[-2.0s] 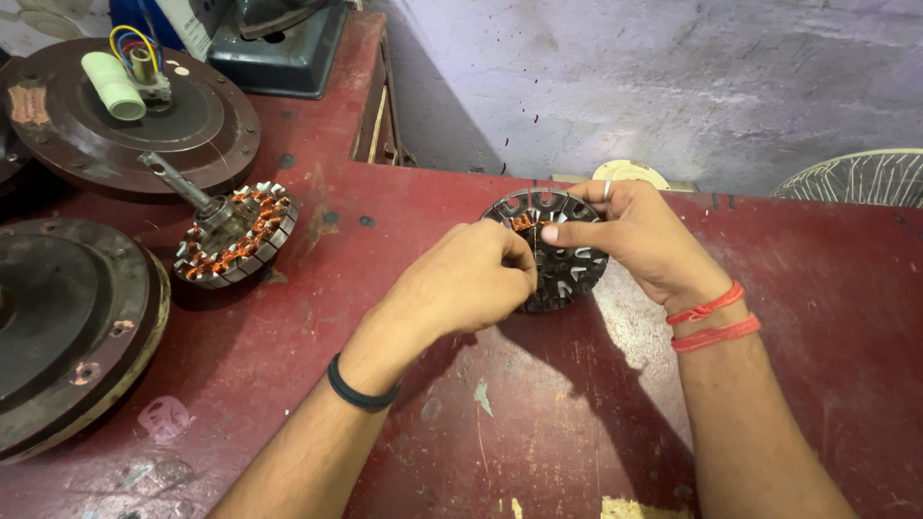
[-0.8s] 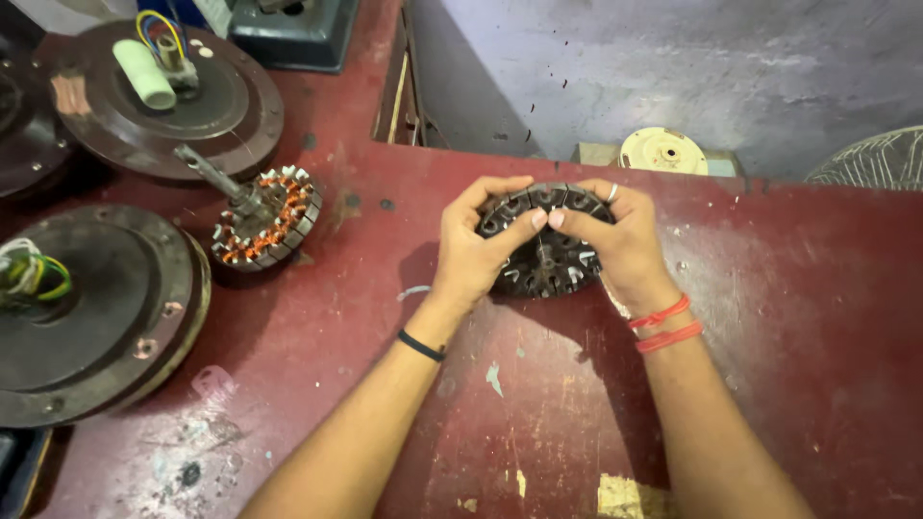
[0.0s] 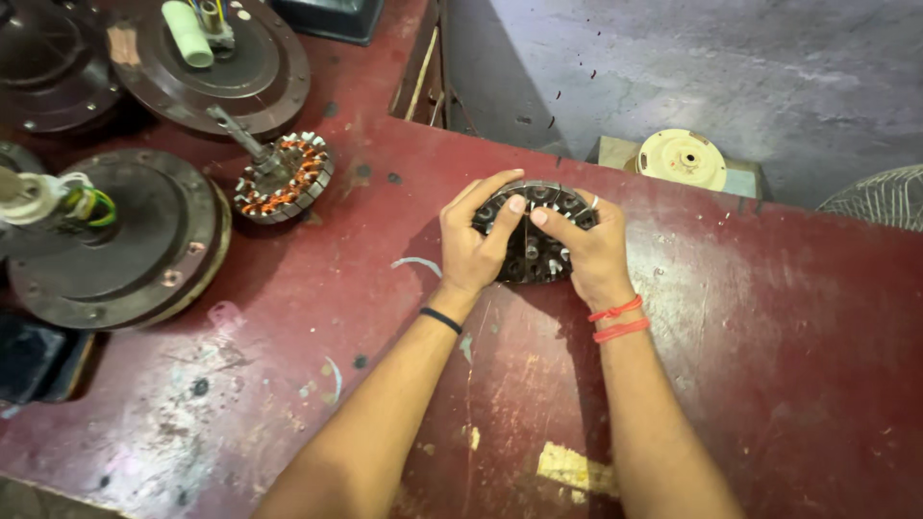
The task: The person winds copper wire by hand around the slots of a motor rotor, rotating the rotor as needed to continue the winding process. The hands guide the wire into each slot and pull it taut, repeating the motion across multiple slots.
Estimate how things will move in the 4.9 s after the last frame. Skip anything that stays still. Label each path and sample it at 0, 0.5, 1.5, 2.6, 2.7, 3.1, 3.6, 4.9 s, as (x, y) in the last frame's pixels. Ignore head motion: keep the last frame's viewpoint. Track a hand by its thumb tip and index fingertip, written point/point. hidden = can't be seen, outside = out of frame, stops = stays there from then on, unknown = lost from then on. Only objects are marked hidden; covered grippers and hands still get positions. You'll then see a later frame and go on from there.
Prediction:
black slotted motor rotor: (534, 232) (534, 222) (521, 266) (517, 276) (517, 277) (525, 280) (528, 283) (522, 278)
thin copper wire: (525, 235) (524, 235) (511, 344) (513, 295) (519, 314) (502, 262) (514, 252) (511, 260)
left hand: (519, 200)/(516, 177) (509, 207)/(481, 174) (515, 421)/(516, 431) (517, 311)/(518, 319) (523, 324)/(529, 336) (490, 255)/(495, 262) (504, 243)/(506, 251) (504, 248)/(507, 266)
right hand: (537, 217)/(539, 201) (535, 199)/(536, 189) (526, 243)/(528, 238) (523, 281)/(507, 262) (514, 285)/(509, 263) (518, 278)/(520, 264) (525, 276)/(535, 225) (519, 263)/(521, 226)

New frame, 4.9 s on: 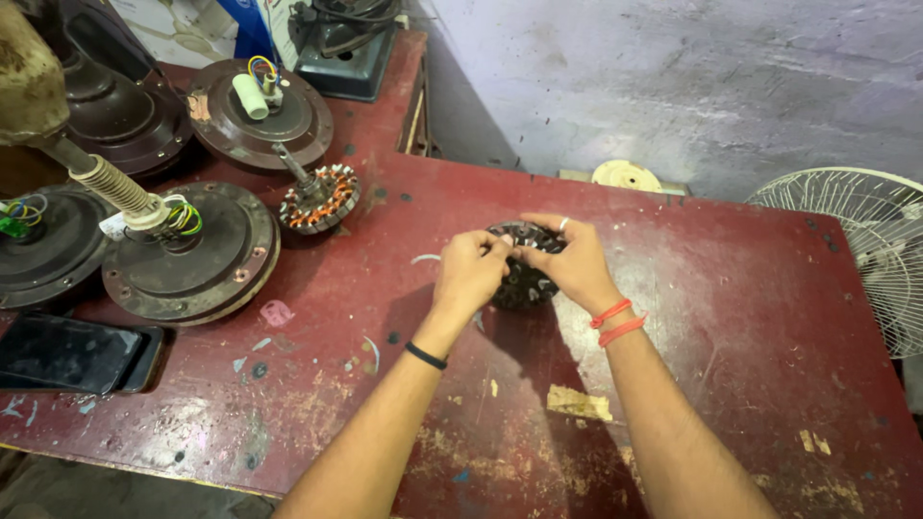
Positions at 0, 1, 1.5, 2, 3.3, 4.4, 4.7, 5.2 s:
thin copper wire: (512, 249) (507, 275) (500, 286) (504, 297) (503, 337) (516, 252) (516, 250) (507, 240)
left hand: (506, 238)/(508, 255) (506, 270)/(501, 287) (497, 295)/(487, 310) (500, 317)/(492, 326) (484, 379)/(489, 390) (510, 243)/(515, 263) (510, 241)/(516, 262) (497, 227)/(503, 244)
right hand: (518, 253)/(521, 222) (522, 262)/(522, 236) (516, 266)/(521, 244) (523, 249)/(524, 243) (527, 252)/(542, 220) (530, 250)/(533, 219) (529, 249)/(529, 216) (517, 243)/(512, 219)

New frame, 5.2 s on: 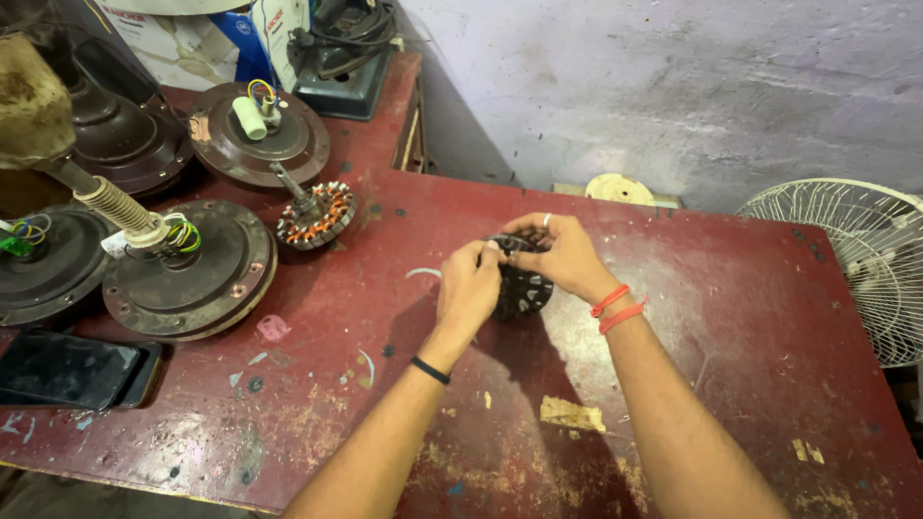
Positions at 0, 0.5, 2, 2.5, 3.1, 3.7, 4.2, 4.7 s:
thin copper wire: (502, 255) (512, 260) (511, 258) (499, 272) (496, 277) (494, 271) (497, 279) (502, 284)
left hand: (492, 242)/(498, 259) (502, 250)/(504, 263) (505, 250)/(501, 261) (494, 270)/(491, 280) (495, 280)/(490, 292) (491, 270)/(487, 275) (489, 285)/(492, 279) (500, 289)/(492, 289)
right hand: (512, 258)/(507, 234) (517, 266)/(510, 244) (526, 261)/(523, 247) (513, 269)/(514, 244) (511, 268)/(510, 257) stops

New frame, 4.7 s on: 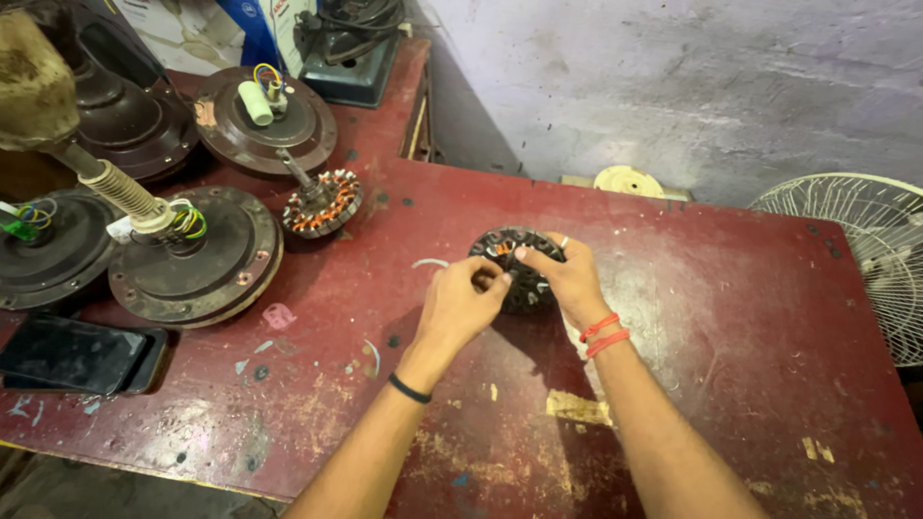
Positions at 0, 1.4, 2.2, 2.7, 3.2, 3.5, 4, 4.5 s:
thin copper wire: (508, 272) (511, 295) (504, 306) (511, 303) (511, 249) stops
left hand: (505, 277)/(497, 278) (508, 317)/(495, 315) (500, 338)/(498, 332) (507, 332)/(509, 334) (507, 240)/(503, 235) (507, 239)/(502, 243) (507, 239)/(495, 234) (505, 235)/(494, 233)
right hand: (523, 255)/(523, 248) (528, 255)/(527, 247) (539, 261)/(551, 218) (515, 275)/(512, 258) (526, 257)/(532, 225) (521, 258)/(526, 220) (520, 262)/(515, 230) (524, 250)/(532, 217)

